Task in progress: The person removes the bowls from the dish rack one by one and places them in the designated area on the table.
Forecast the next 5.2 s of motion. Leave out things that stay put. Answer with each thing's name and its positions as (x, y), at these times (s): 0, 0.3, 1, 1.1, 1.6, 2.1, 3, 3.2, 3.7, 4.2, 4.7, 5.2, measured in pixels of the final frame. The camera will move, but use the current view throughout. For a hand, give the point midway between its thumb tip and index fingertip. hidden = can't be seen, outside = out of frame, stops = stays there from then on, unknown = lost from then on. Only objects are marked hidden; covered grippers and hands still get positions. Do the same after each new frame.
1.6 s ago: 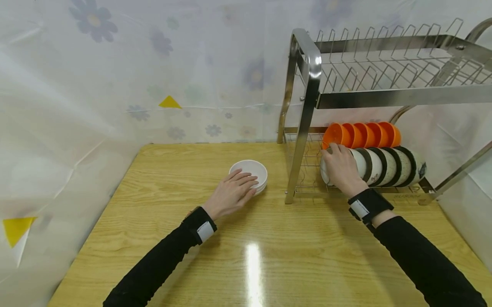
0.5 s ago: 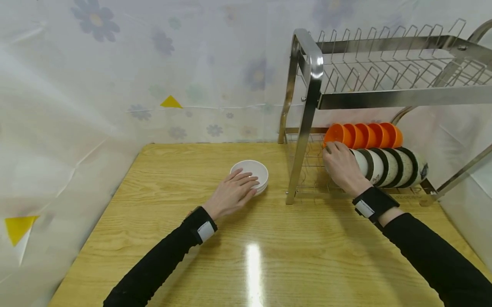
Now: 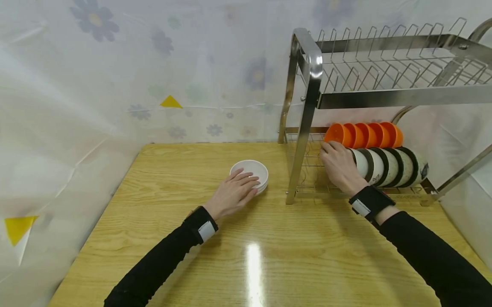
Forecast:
white bowl with dark rim: (339, 165) (338, 159) (323, 153) (321, 152) (302, 149) (288, 148) (278, 149) (270, 144) (252, 136) (249, 140) (250, 146) (251, 148)
left hand: (261, 187) (262, 188) (263, 185) (264, 184) (279, 166) (287, 163) (276, 169) (269, 163) (255, 153) (251, 156) (250, 160) (251, 161)
right hand: (328, 154) (323, 147) (333, 139) (332, 138) (318, 140) (297, 139) (291, 137) (297, 134) (305, 141) (309, 151) (310, 157) (310, 158)

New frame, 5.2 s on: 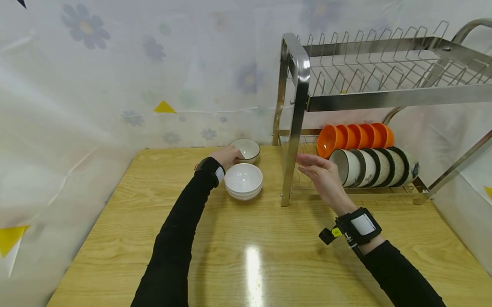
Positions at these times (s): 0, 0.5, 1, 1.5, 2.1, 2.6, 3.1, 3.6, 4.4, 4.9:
white bowl with dark rim: (345, 167) (345, 167) (345, 167) (345, 167) (340, 168) (339, 168) (344, 166) (337, 160) (320, 156) (309, 155)
left hand: (246, 164) (245, 163) (240, 157) (237, 150) (236, 151) (236, 153) (236, 154) (237, 153) (244, 152) (260, 154)
right hand: (303, 160) (304, 159) (327, 155) (338, 152) (336, 156) (336, 155) (334, 154) (334, 149) (336, 146) (320, 151)

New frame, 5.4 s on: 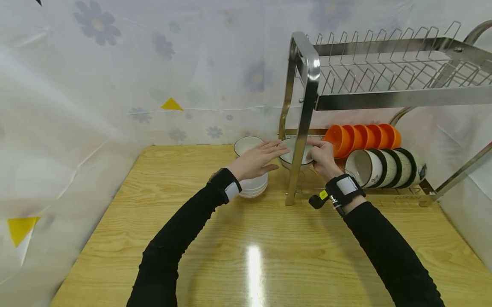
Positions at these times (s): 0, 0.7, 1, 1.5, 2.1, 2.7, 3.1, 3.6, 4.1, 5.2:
white bowl with dark rim: (296, 153) (286, 154) (285, 154) (278, 149) (259, 140) (251, 139) (252, 143) stops
left hand: (285, 159) (282, 173) (282, 172) (273, 167) (259, 158) (253, 155) (255, 156) (255, 157) (256, 158) (258, 152)
right hand: (308, 148) (292, 144) (292, 143) (299, 135) (308, 138) (308, 140) (308, 141) (308, 142) (307, 143) (325, 144)

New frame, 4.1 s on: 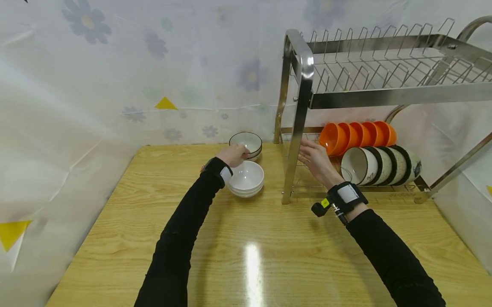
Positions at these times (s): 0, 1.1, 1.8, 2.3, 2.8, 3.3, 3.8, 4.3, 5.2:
white bowl with dark rim: (359, 165) (359, 165) (359, 165) (355, 167) (355, 167) (356, 165) (358, 163) (355, 160) (330, 151)
right hand: (303, 141) (321, 143) (351, 149) (353, 153) (354, 156) (352, 155) (353, 154) (351, 151) (346, 142)

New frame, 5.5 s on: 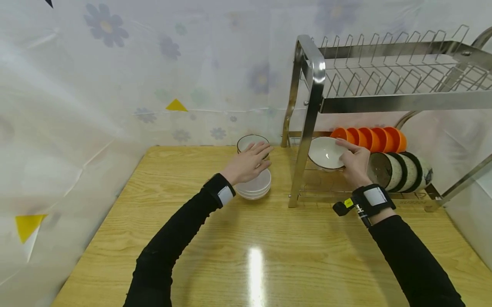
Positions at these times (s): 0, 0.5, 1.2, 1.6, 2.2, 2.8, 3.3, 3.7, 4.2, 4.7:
white bowl with dark rim: (328, 153) (311, 151) (294, 150) (278, 139) (255, 135) (253, 139) stops
left hand: (274, 155) (295, 159) (291, 169) (275, 157) (258, 150) (259, 154) (260, 155) (259, 155) (259, 157) (262, 152)
right hand: (343, 148) (320, 146) (306, 141) (313, 136) (315, 145) (315, 148) (315, 149) (315, 150) (315, 151) (323, 153)

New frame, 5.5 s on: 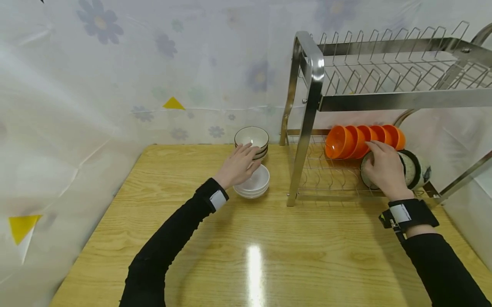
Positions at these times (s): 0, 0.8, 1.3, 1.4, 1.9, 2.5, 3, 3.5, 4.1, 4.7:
gray-green bowl with dark rim: (377, 171) (376, 171) (379, 168) (379, 169) (379, 168) (379, 167) (378, 167) (375, 164) (374, 162) (366, 160)
right hand: (371, 151) (376, 158) (375, 156) (375, 155) (373, 153) (372, 155) (377, 156) (382, 152) (393, 150) (386, 148)

